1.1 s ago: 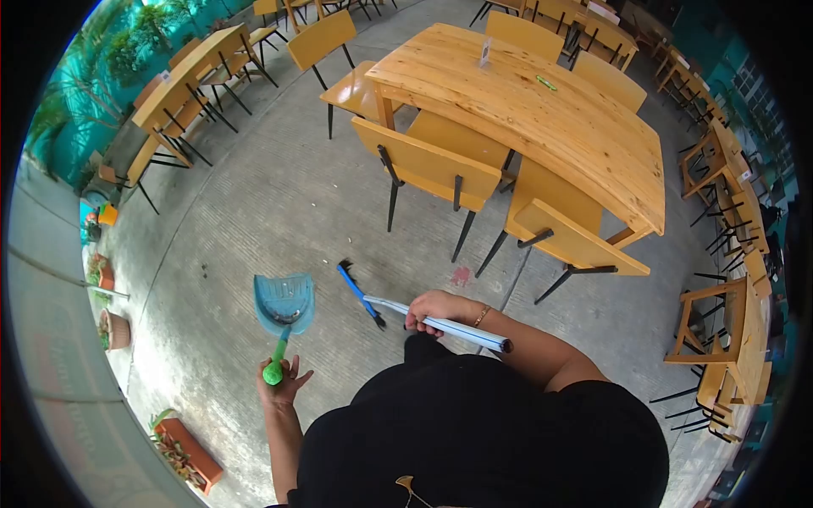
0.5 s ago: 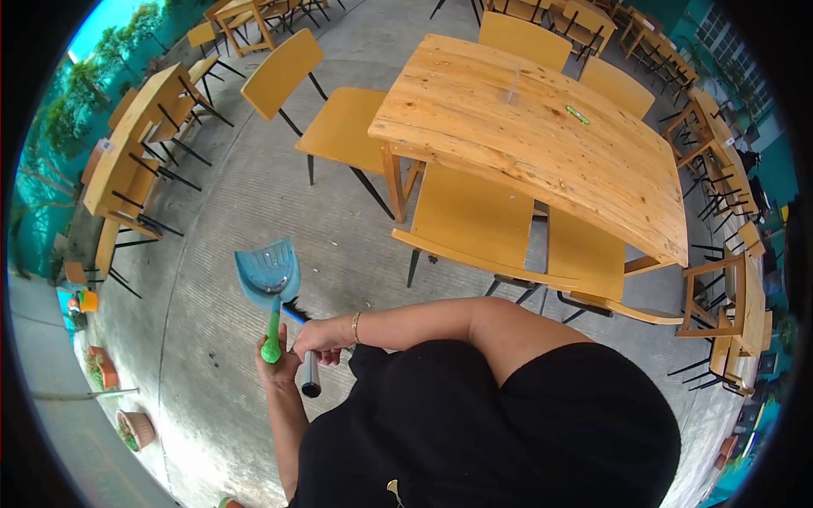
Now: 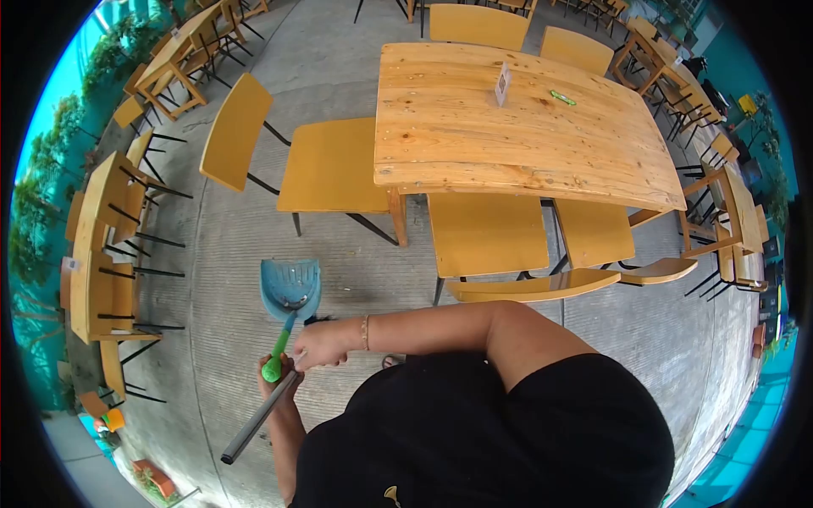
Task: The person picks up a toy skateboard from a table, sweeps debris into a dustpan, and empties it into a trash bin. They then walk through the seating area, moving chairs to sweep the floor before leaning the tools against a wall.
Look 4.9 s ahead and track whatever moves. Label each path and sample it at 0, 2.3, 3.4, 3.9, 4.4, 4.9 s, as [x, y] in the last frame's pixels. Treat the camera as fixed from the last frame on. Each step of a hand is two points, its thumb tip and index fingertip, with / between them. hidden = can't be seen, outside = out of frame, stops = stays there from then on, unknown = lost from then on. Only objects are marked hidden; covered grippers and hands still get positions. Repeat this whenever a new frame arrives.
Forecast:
blue dustpan with green handle: [291, 298] [265, 218] [229, 255] [219, 249] [197, 263] [182, 262]
blue broom with gray handle: [282, 387] [284, 266] [243, 312] [244, 302] [227, 312] [196, 312]
green toy skateboard: [561, 97] [468, 137] [421, 144] [512, 121] stops
left hand: [267, 353]/[280, 353] [216, 279]/[233, 280] [197, 327]/[210, 325] [199, 327]/[212, 321] [190, 337]/[202, 331] [189, 311]/[196, 317]
right hand: [300, 363]/[313, 362] [467, 127]/[461, 133] [409, 134]/[414, 139] [477, 116]/[483, 118] [256, 188]/[262, 190] [175, 329]/[184, 339]

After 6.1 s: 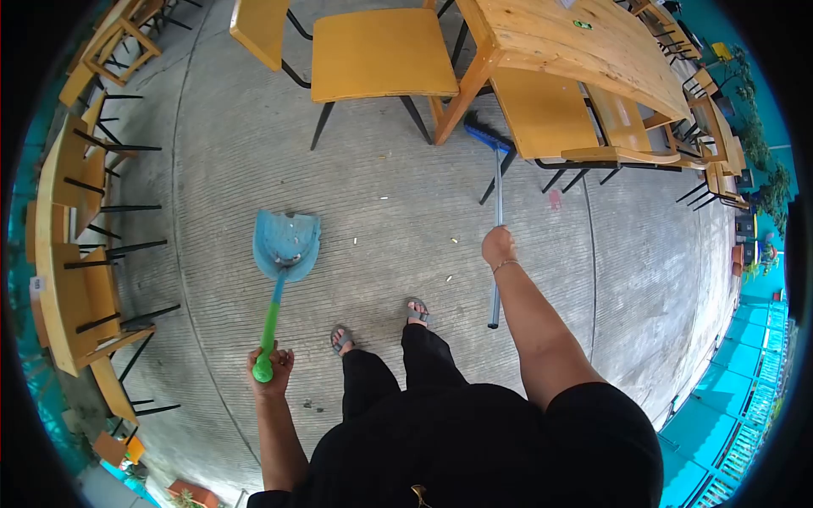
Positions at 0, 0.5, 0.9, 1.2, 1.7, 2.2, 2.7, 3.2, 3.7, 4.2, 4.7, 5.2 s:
blue dustpan with green handle: [285, 255] [293, 250] [300, 289] [293, 297] [286, 311] [291, 327] [326, 345] [332, 344] [302, 348] [219, 338] [171, 345] [171, 351]
blue broom with gray handle: [498, 190] [487, 185] [459, 241] [428, 227] [400, 309] [421, 364] [411, 386] [465, 359] [414, 371] [288, 301] [240, 328] [294, 367]
left hand: [256, 345]/[275, 338] [244, 349]/[262, 347] [235, 324]/[245, 331] [248, 308]/[256, 317] [269, 307]/[278, 319] [256, 324]/[264, 335] [276, 350]/[278, 356] [280, 347]/[284, 352] [263, 346]/[268, 352] [182, 390]/[191, 394] [163, 376]/[169, 380] [151, 378]/[155, 382]
right hand: [496, 231]/[502, 229] [480, 220]/[484, 219] [484, 293]/[492, 294] [436, 270]/[440, 270] [435, 373]/[439, 356] [462, 430]/[464, 418] [466, 440]/[466, 435] [489, 397]/[489, 392] [449, 416]/[449, 409] [331, 354]/[339, 347] [278, 359]/[283, 355] [321, 413]/[331, 415]

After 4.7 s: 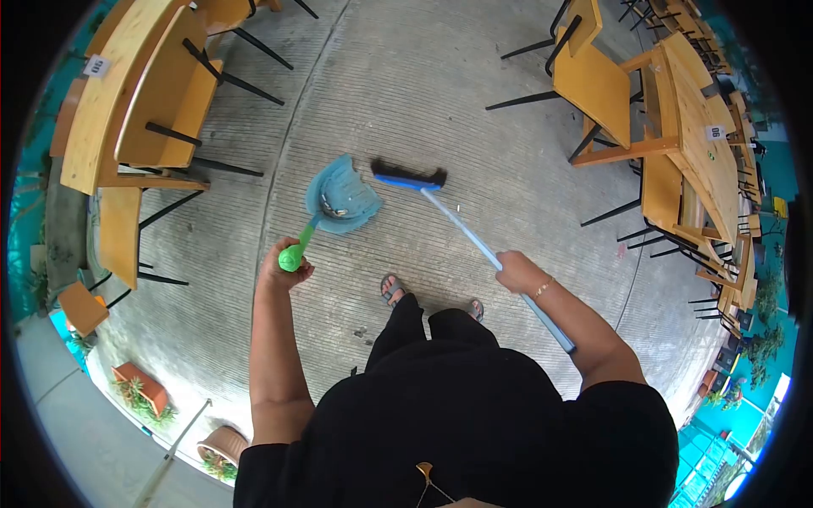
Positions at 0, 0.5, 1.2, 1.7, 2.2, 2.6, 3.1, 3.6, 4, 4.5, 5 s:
blue dustpan with green handle: [338, 202] [341, 208] [333, 239] [340, 248] [343, 262] [353, 339] [376, 390] [381, 394] [394, 419] [375, 448] [358, 482]
blue broom with gray handle: [459, 224] [490, 282] [446, 125] [431, 215] [426, 212] [473, 198] [445, 347] [478, 285] [441, 338] [345, 409] [281, 436]
left hand: [294, 235]/[298, 243] [276, 229]/[276, 238] [273, 294]/[279, 300] [284, 295]/[289, 301] [309, 355]/[320, 353] [354, 437]/[365, 430] [361, 428]/[367, 429] [373, 449]/[382, 449] [401, 461]/[408, 460] [419, 488]/[421, 480] [384, 502]/[386, 500]
right hand: [502, 268]/[501, 266] [505, 332]/[510, 336] [469, 154]/[469, 153] [503, 233]/[498, 229] [499, 234]/[494, 226] [513, 218]/[515, 215] [501, 343]/[499, 337] [526, 300]/[528, 293] [492, 339]/[492, 331] [387, 394]/[386, 383] [293, 432]/[291, 425]

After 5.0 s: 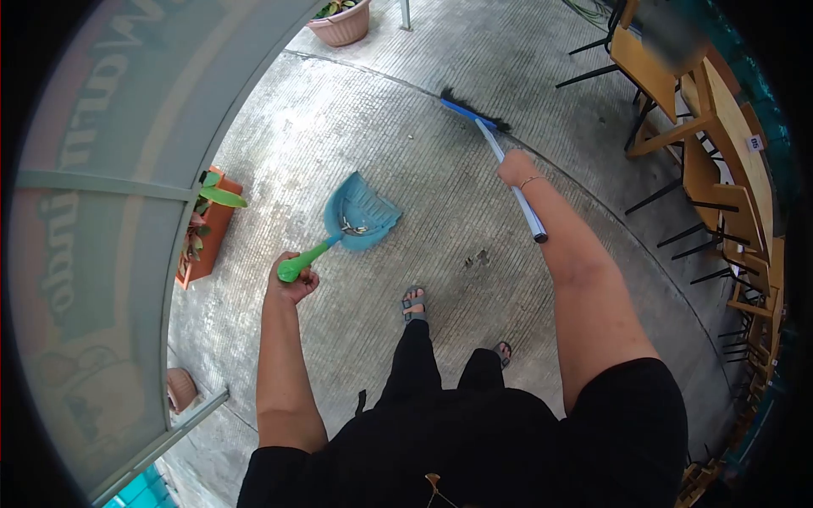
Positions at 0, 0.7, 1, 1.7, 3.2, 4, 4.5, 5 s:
blue dustpan with green handle: [357, 218] [345, 202] [355, 235] [358, 276] [370, 312] [537, 370] [563, 431] outside
blue broom with gray handle: [494, 145] [501, 246] [491, 286] [554, 339] [401, 408] [498, 503] [384, 502] [257, 459]
left hand: [291, 248]/[300, 253] [274, 224]/[276, 233] [275, 264]/[274, 273] [261, 312]/[270, 319] [293, 265]/[285, 270] [467, 326]/[466, 343] [578, 385]/[566, 391] outside
right hand: [504, 170]/[507, 171] [538, 328]/[540, 322] [503, 340]/[507, 337] [555, 391]/[555, 392] [386, 464]/[387, 463] outside [358, 491]/[354, 493] [250, 442]/[246, 440]

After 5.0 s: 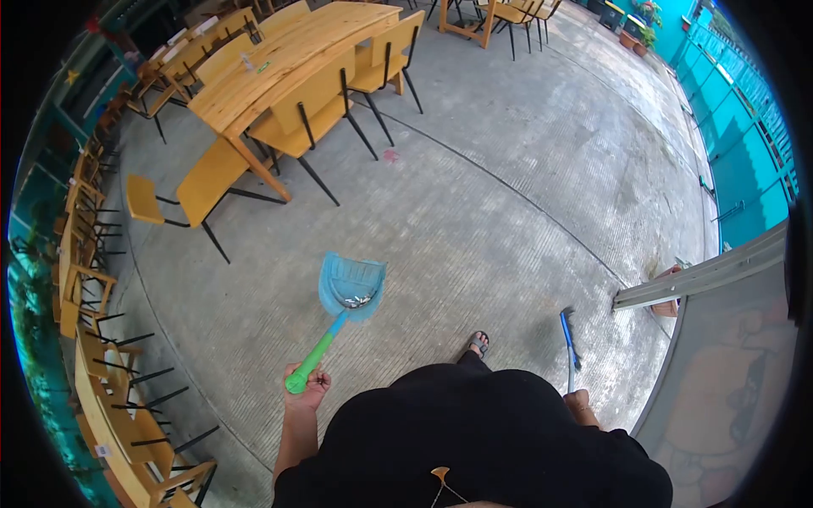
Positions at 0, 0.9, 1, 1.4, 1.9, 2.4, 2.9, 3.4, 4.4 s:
blue dustpan with green handle: [349, 293] [568, 115] [579, 104] [600, 81] [591, 51] [601, 40] [608, 33] [618, 30] [622, 21]
blue broom with gray handle: [572, 362] [623, 213] [631, 216] [632, 200] [634, 99] [639, 107] [638, 68] [647, 74] [641, 48]
left hand: [295, 360]/[309, 360] [531, 105]/[537, 113] [545, 90]/[551, 97] [572, 72]/[577, 78] [573, 46]/[577, 50] [586, 32]/[590, 36] [594, 25]/[597, 29] [606, 21]/[609, 24] [614, 15]/[616, 17]
right hand: [564, 395]/[568, 396] [625, 246]/[625, 254] [631, 241]/[632, 249] [635, 226]/[637, 232] [639, 113]/[640, 115] [640, 109]/[642, 113] [638, 73]/[639, 74] [645, 72]/[645, 73] [642, 48]/[643, 50]

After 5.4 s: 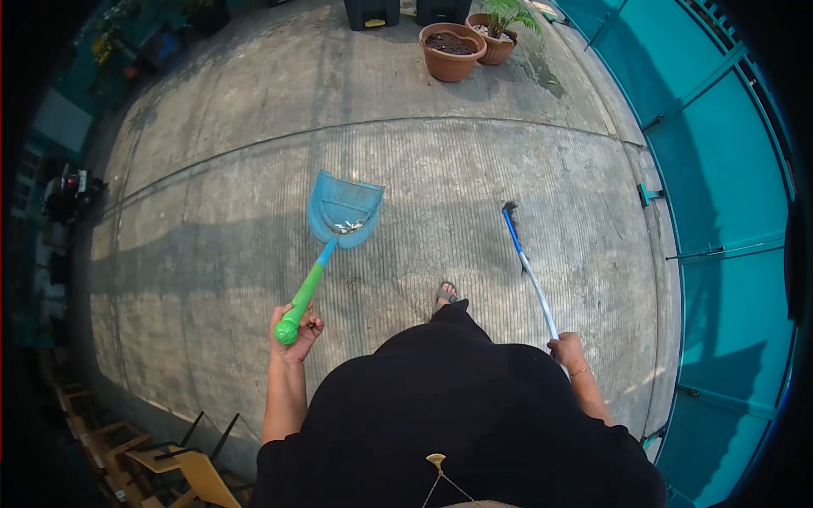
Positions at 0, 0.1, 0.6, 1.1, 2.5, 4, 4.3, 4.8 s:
blue dustpan with green handle: [342, 220] [339, 180] [301, 64] [290, 6] outside outside outside outside
blue broom with gray handle: [535, 282] [548, 263] [441, 84] [382, 18] outside outside stops
left hand: [286, 302]/[310, 299] [278, 254]/[300, 252] [256, 104]/[273, 102] [260, 22]/[268, 23] outside outside outside outside
right hand: [550, 340]/[552, 347] [553, 316]/[556, 322] [470, 114]/[476, 119] [399, 30]/[403, 33] outside outside stops

